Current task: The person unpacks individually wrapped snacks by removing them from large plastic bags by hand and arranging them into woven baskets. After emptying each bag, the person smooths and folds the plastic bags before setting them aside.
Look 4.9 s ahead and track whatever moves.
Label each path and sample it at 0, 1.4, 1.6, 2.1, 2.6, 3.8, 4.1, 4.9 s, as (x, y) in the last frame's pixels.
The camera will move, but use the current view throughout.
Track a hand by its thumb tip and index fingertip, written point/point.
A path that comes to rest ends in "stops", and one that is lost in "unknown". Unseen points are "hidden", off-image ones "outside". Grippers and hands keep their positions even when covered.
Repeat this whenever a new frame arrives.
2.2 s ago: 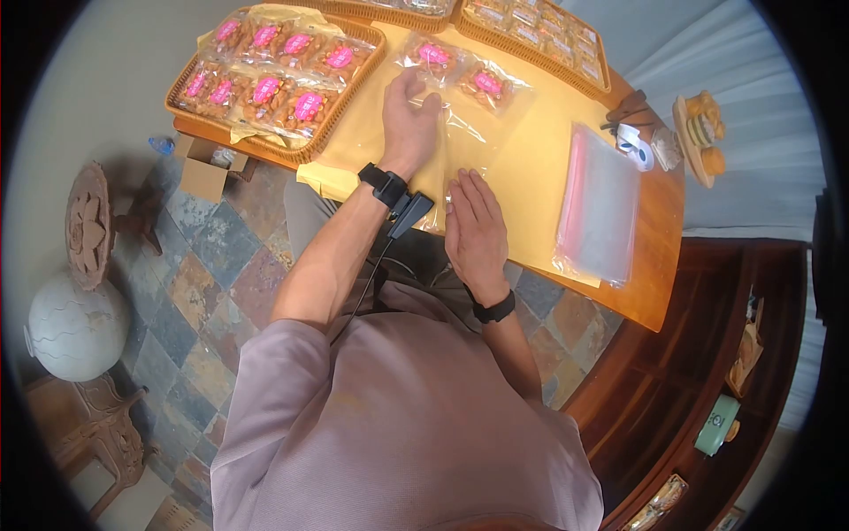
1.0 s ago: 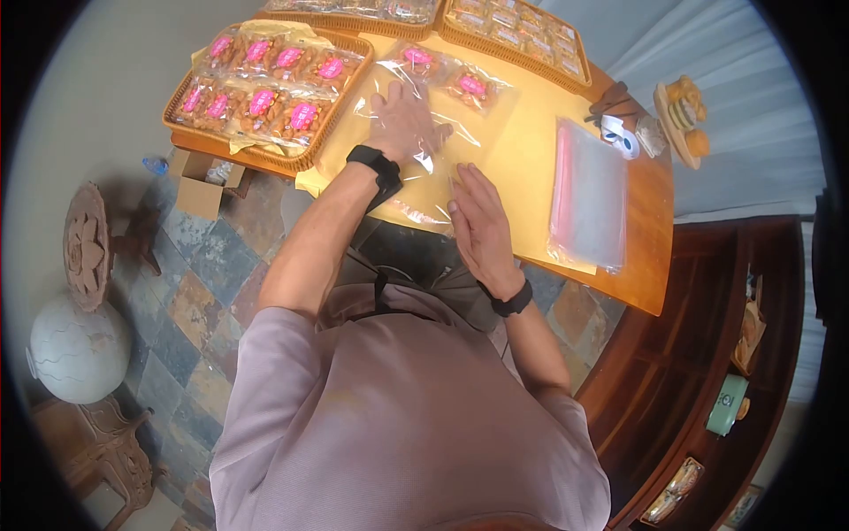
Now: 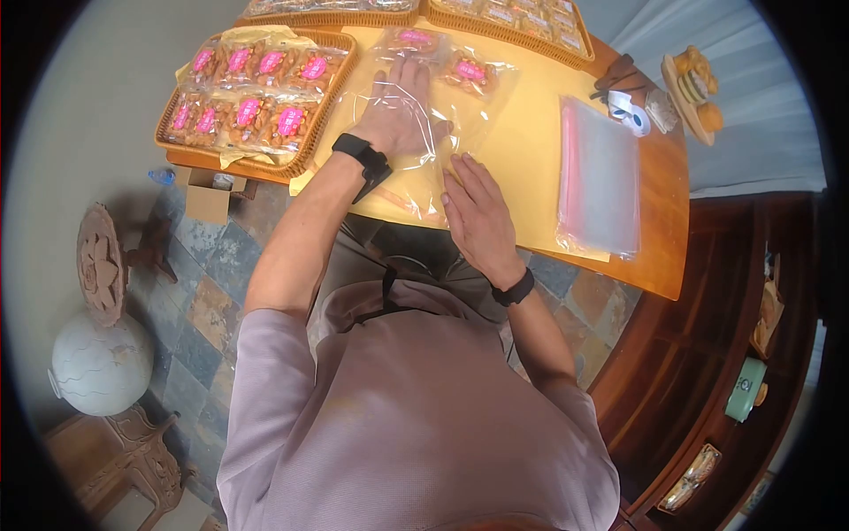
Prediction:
left hand: (445, 123)/(424, 63) (451, 123)/(423, 61) (442, 135)/(419, 81) (476, 47)/(455, 32) (453, 87)/(415, 28) (556, 411)/(567, 415) (538, 370)/(548, 371) (276, 127)/(264, 126)
right hand: (447, 199)/(447, 174) (448, 201)/(448, 177) (448, 201)/(450, 177) (445, 198)/(456, 166) (445, 198)/(457, 168) (473, 189)/(472, 159) (467, 190)/(468, 159) (465, 189)/(474, 173)

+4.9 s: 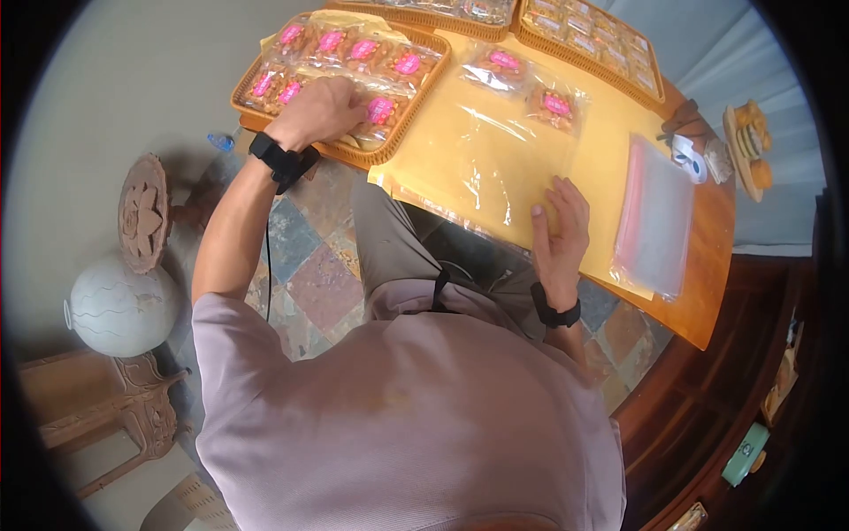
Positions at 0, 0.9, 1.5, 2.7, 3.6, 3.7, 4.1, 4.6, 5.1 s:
large clear plastic bag: (501, 146) (501, 146) (503, 150) (507, 143) (509, 131) (509, 130) (514, 128) stops
wrapped snack with pink label: (381, 113) (324, 118) (460, 263) (547, 143) (561, 100) (559, 98) (569, 96) (569, 96) (577, 92)
left hand: (365, 113)/(351, 110) (294, 119)/(306, 112) (438, 260)/(449, 236) (537, 152)/(540, 147) (551, 119)/(552, 123) (544, 119)/(542, 123) (552, 106)/(551, 107) (556, 137)/(550, 120) (555, 140)/(570, 115)
right hand: (538, 207)/(548, 193) (520, 225)/(538, 205) (520, 223)/(529, 208) (546, 218)/(551, 208) stops

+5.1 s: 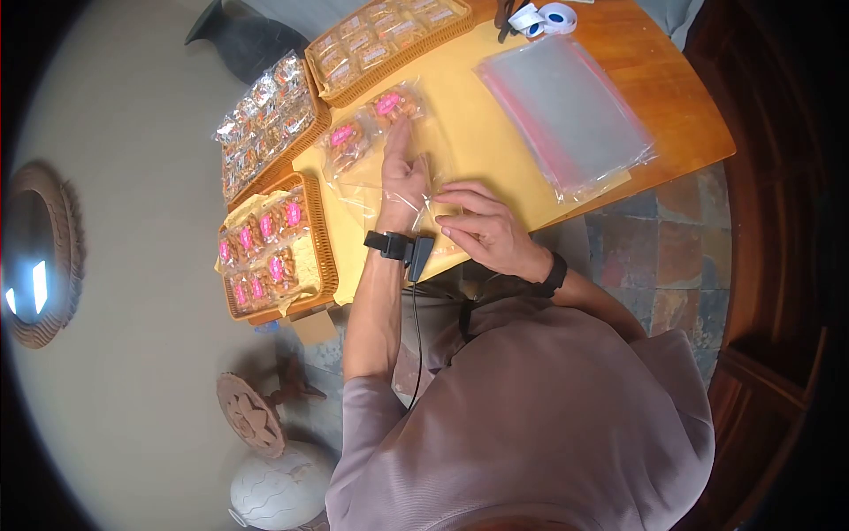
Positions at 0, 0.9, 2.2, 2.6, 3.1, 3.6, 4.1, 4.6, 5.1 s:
large clear plastic bag: (391, 175) (399, 182) (407, 193) stops
left hand: (420, 154)/(410, 124) (426, 283)/(424, 255) (426, 315)/(419, 308) stops
right hand: (448, 232)/(441, 224) (452, 235)/(450, 220) (706, 528)/(723, 513) (684, 530)/(688, 505) outside/(613, 506) (572, 385)/(550, 316) (511, 275)/(526, 275) (527, 259)/(532, 274) (524, 260)/(530, 281)

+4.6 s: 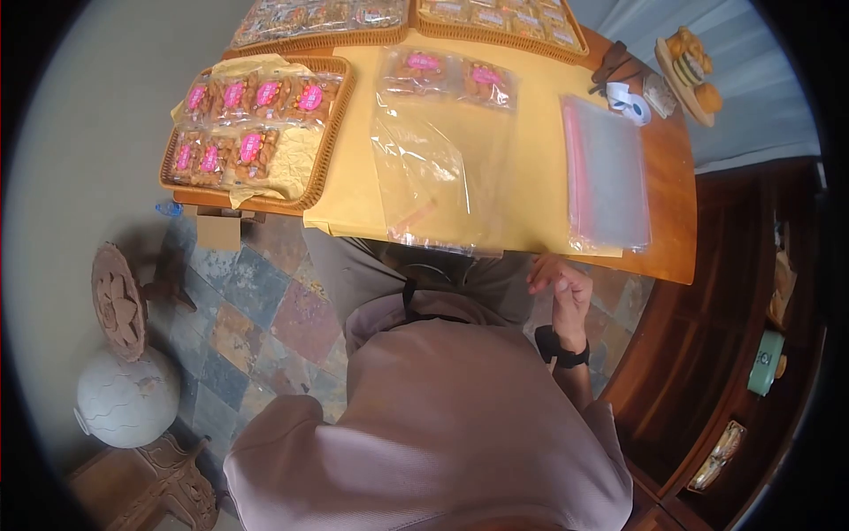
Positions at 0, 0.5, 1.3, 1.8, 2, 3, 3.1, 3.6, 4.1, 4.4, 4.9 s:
right hand: (558, 279)/(537, 291) (537, 276)/(523, 295) (540, 265)/(523, 288) (537, 259)/(519, 283) (530, 260)/(513, 284) (544, 259)/(524, 279) (542, 260)/(522, 281) (544, 262)/(523, 281) (542, 260)/(522, 278) (526, 242)/(518, 257) (530, 254)/(529, 267)

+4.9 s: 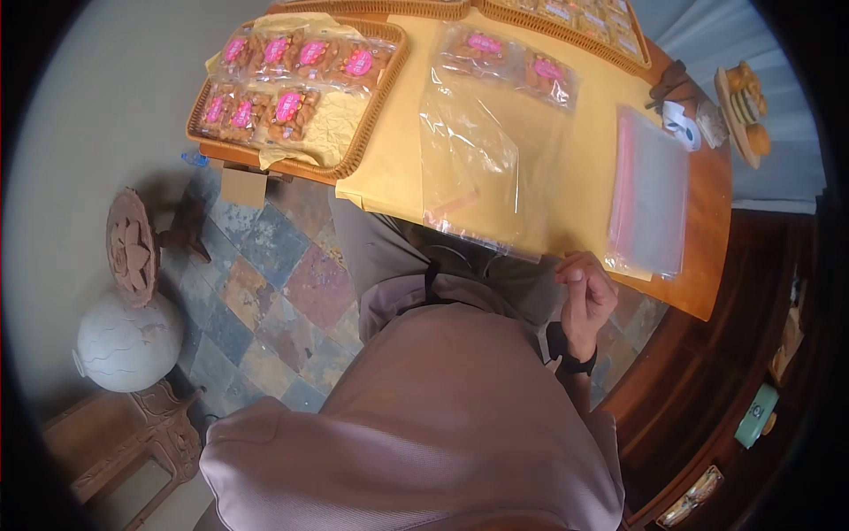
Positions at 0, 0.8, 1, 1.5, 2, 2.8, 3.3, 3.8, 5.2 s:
wrapped snack with pink label: (288, 109) (288, 109) (288, 109) (288, 109) (288, 109) (283, 109) (513, 260) (487, 267) (463, 102)
right hand: (568, 265)/(563, 277) (574, 253)/(566, 268) (577, 241)/(570, 255) (460, 375)/(429, 340) (427, 300)/(406, 254) (522, 300)/(515, 275) (528, 264)/(518, 234) (502, 273)/(512, 224) (452, 170)/(493, 142)

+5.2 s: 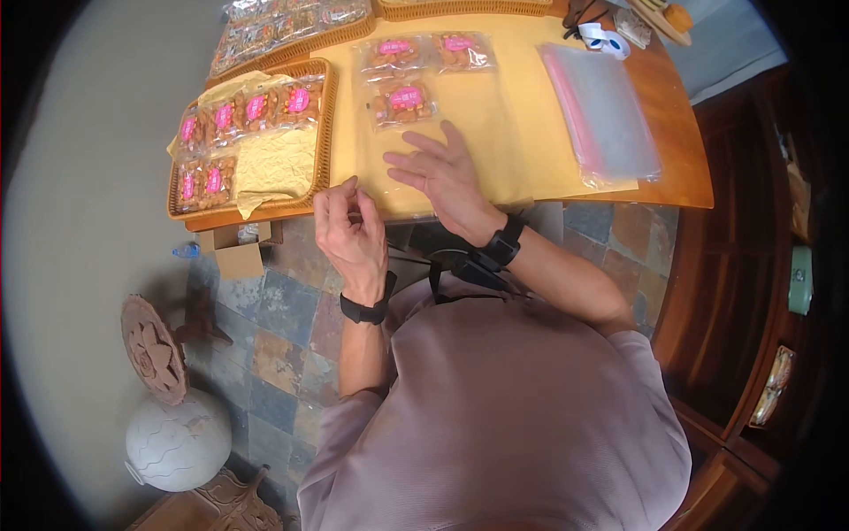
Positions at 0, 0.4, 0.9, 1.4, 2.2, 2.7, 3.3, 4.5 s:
left hand: (360, 193)/(356, 181) (359, 208)/(348, 197) (360, 254)/(353, 246) (376, 274)/(362, 271) (396, 319)/(374, 318) (398, 357)/(394, 359) (382, 297)/(380, 294) unknown
right hand: (408, 156)/(438, 123) (438, 206)/(420, 181) unknown

